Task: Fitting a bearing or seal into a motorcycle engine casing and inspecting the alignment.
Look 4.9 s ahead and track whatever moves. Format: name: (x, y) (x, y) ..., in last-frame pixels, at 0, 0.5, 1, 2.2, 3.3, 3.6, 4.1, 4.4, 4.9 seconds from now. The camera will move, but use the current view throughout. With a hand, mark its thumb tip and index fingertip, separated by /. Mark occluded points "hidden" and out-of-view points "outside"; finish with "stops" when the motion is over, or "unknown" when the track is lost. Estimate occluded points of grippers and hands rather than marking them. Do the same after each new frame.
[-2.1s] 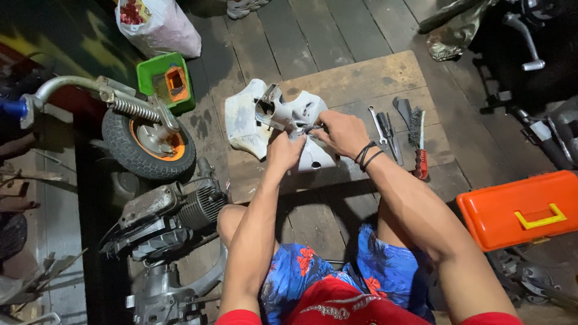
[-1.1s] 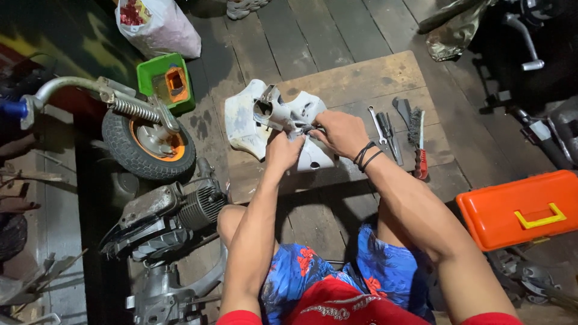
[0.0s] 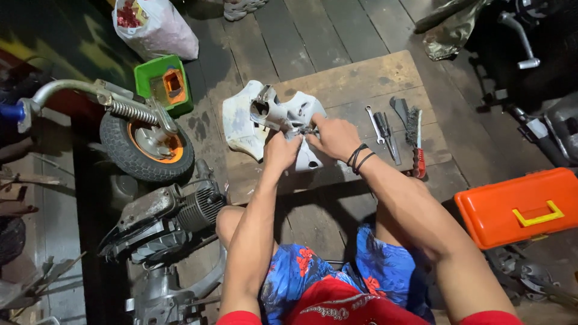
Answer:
right hand: (311, 136)/(319, 128) (309, 129)/(317, 140) (311, 134)/(317, 126) (311, 128)/(324, 132) (309, 132)/(319, 131) (310, 128)/(318, 138) (312, 126)/(323, 136) (313, 139)/(317, 128) (312, 128)/(321, 135)

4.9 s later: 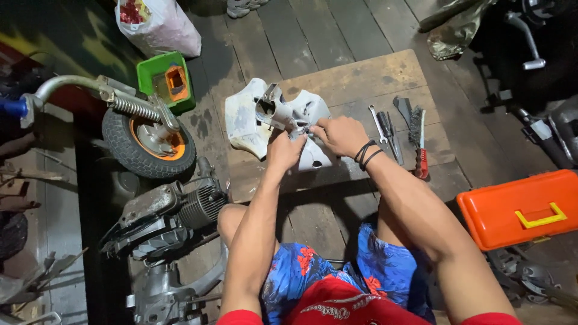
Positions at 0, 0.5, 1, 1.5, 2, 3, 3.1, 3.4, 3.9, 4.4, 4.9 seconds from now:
right hand: (315, 127)/(323, 133) (314, 130)/(322, 127) (315, 133)/(320, 122) (314, 128)/(324, 125) (316, 131)/(321, 124) (314, 127)/(325, 131) (314, 127)/(326, 132) (316, 127)/(325, 132) (314, 132)/(325, 131) (314, 129)/(324, 129) (316, 133)/(321, 122)

